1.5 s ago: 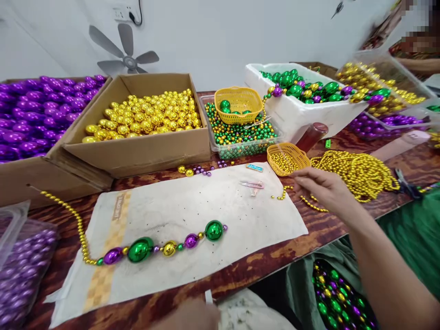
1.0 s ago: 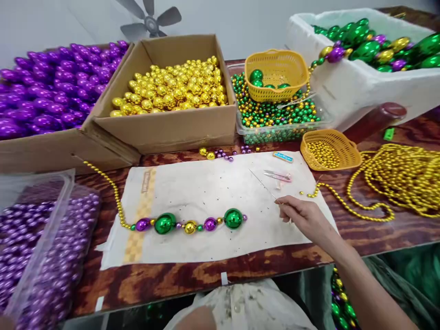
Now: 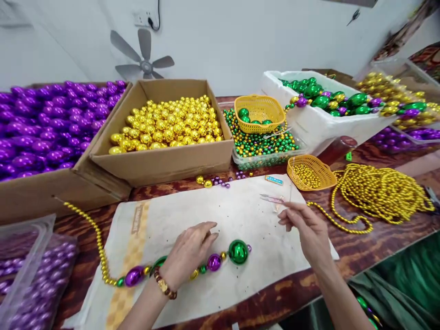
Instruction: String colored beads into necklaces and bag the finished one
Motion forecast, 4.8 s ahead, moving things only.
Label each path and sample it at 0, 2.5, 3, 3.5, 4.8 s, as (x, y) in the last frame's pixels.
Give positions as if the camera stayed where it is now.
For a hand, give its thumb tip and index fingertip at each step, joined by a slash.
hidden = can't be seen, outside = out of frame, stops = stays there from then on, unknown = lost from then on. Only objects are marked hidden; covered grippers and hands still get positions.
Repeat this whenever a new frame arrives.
long beading needle: (290, 194) hidden (257, 211) (243, 236) (258, 217)
left hand: (214, 233)/(217, 225) (75, 151)/(60, 154) unknown

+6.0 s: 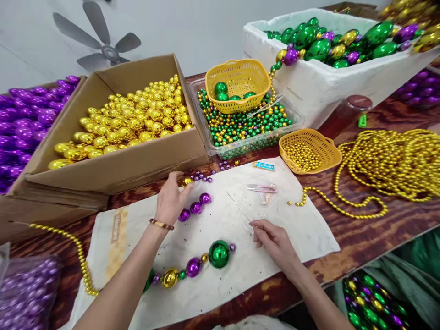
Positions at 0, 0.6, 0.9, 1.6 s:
long beading needle: (239, 207) (239, 218) stops
round gold bead: (173, 199) (167, 236) (63, 302) (179, 297)
left hand: (194, 184)/(188, 175) (156, 236)/(168, 222) (38, 311)/(67, 286) (174, 303)/(174, 284)
right hand: (257, 228)/(250, 226) (259, 238)/(253, 237) (255, 239)/(251, 235) (252, 235)/(249, 232)

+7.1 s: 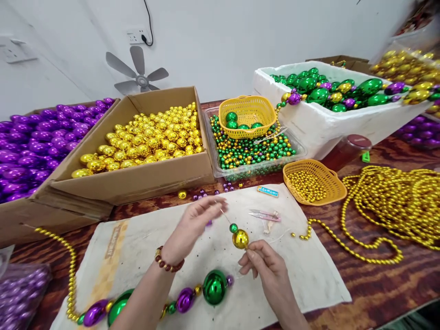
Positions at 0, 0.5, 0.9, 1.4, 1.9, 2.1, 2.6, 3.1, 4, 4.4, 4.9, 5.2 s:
long beading needle: (231, 225) (239, 224) (230, 226) (223, 229) (221, 227) (220, 227) (221, 226) (226, 228) (249, 224) (254, 220) (240, 227) (241, 225)
round gold bead: (240, 239) (248, 242) (242, 248) (237, 252) (234, 251) (232, 251) (231, 247) (231, 243) (256, 241) (260, 238) (251, 243) (251, 241)
round purple bead: hidden (207, 218) (216, 208) (207, 202) (205, 202) (204, 201) (207, 202) (221, 217) (248, 221) (252, 216) (235, 219) (236, 217)
small green bead: (234, 228) (242, 232) (237, 237) (231, 242) (228, 240) (226, 240) (226, 236) (227, 231) (253, 233) (257, 228) (244, 232) (244, 229)
left hand: (217, 203)/(222, 198) (212, 219)/(207, 218) (217, 214)/(218, 198) (204, 203)/(205, 192) (201, 200)/(202, 191) (200, 200)/(201, 190) (204, 201)/(204, 193) (220, 220)/(217, 207) (238, 190)/(244, 188) (244, 184)/(246, 184) (220, 193)/(221, 191) (222, 195)/(222, 193)
right hand: (251, 250)/(248, 254) (255, 250)/(254, 256) (250, 257)/(248, 264) (246, 263)/(243, 271) (242, 262)/(239, 269) (241, 262)/(239, 270) (239, 258)/(238, 266) (237, 254)/(234, 262) (261, 248)/(259, 256) (267, 248)/(264, 256) (262, 252)/(259, 264) (260, 251)/(258, 261)

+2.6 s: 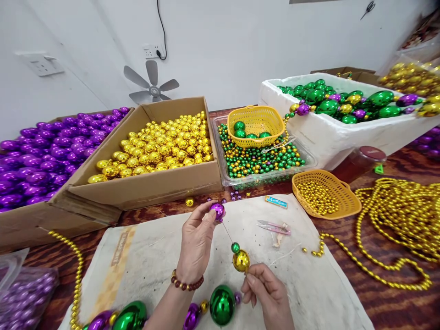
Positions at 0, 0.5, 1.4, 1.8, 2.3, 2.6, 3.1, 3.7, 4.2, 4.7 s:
long beading needle: (230, 237) (235, 239) (258, 235) (263, 231) (249, 238) (250, 236) (250, 237) (251, 237) (260, 251) hidden
round gold bead: (241, 260) (240, 256) (267, 254) (273, 251) (263, 257) (263, 255) (263, 254) (262, 254) (267, 266) hidden
round purple bead: (217, 212) (230, 227) (258, 231) (263, 226) (245, 230) (246, 227) (245, 228) (246, 228) (258, 245) (258, 269)
small green bead: (235, 247) (236, 243) (264, 244) (269, 239) (255, 244) (255, 241) (255, 241) (255, 241) (263, 256) hidden
small gold bead: hidden hidden hidden hidden (234, 202) (236, 204) (237, 205) (238, 208) (254, 234) hidden
left hand: (215, 211)/(214, 201) (231, 231)/(227, 217) (246, 199)/(252, 197) (253, 193)/(254, 193) (230, 202)/(231, 201) (232, 204)/(232, 202) (233, 206)/(233, 203) (237, 210)/(233, 202) (253, 227)/(254, 228) (281, 251)/(297, 255)
right hand: (249, 273)/(247, 281) (247, 268)/(243, 276) (272, 263)/(269, 272) (277, 263)/(275, 272) (273, 267)/(270, 280) (271, 266)/(268, 277) (271, 265)/(268, 276) (270, 266)/(268, 276) (274, 274)/(270, 280) (275, 269)/(266, 262)

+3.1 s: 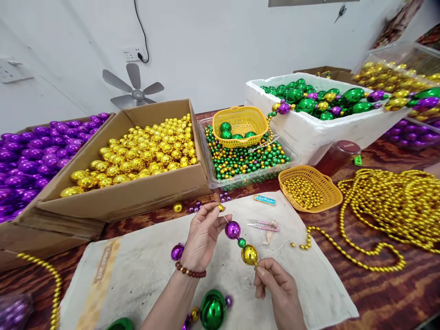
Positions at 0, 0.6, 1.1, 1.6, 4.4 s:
long beading needle: (239, 238) (239, 239) (249, 252) hidden hidden
round gold bead: (250, 255) (249, 255) (254, 266) hidden hidden
round purple bead: (232, 230) (233, 230) (244, 246) (240, 269) hidden
small green bead: (242, 243) (242, 242) (250, 257) hidden hidden
small gold bead: (221, 208) (221, 211) (239, 235) hidden (273, 275)
left hand: (219, 209)/(219, 206) (222, 213)/(219, 205) (238, 229)/(240, 229) (259, 252)/(273, 255) (241, 186)/(250, 187)
right hand: (259, 265)/(257, 277) (259, 266)/(257, 276) (262, 274)/(260, 280) (260, 269)/(251, 263) unknown

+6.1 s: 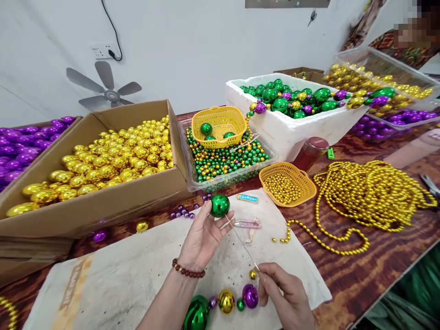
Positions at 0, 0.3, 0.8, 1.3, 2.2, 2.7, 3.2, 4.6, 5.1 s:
long beading needle: (242, 242) (242, 242) (242, 239) (237, 221) (240, 226) (233, 231) (233, 233) hidden hidden
large round green bead: (220, 205) (220, 205) (227, 216) (241, 233) (249, 240) (245, 247) (245, 247) hidden (245, 257)
small purple bead: hidden hidden hidden hidden hidden (214, 207) (215, 208) hidden (240, 250)
left hand: (213, 204)/(217, 202) (215, 205)/(217, 198) (225, 223)/(221, 201) (238, 240)/(235, 216) (216, 199)/(217, 198) (212, 206)/(218, 201) (211, 207)/(215, 206) (125, 168)/(124, 173) (127, 167)/(119, 171)
right hand: (262, 273)/(255, 277) (261, 271)/(254, 276) (255, 257)/(248, 262) (253, 257)/(247, 258) (259, 253)/(257, 263) (258, 261)/(258, 274) (258, 260)/(258, 275) unknown

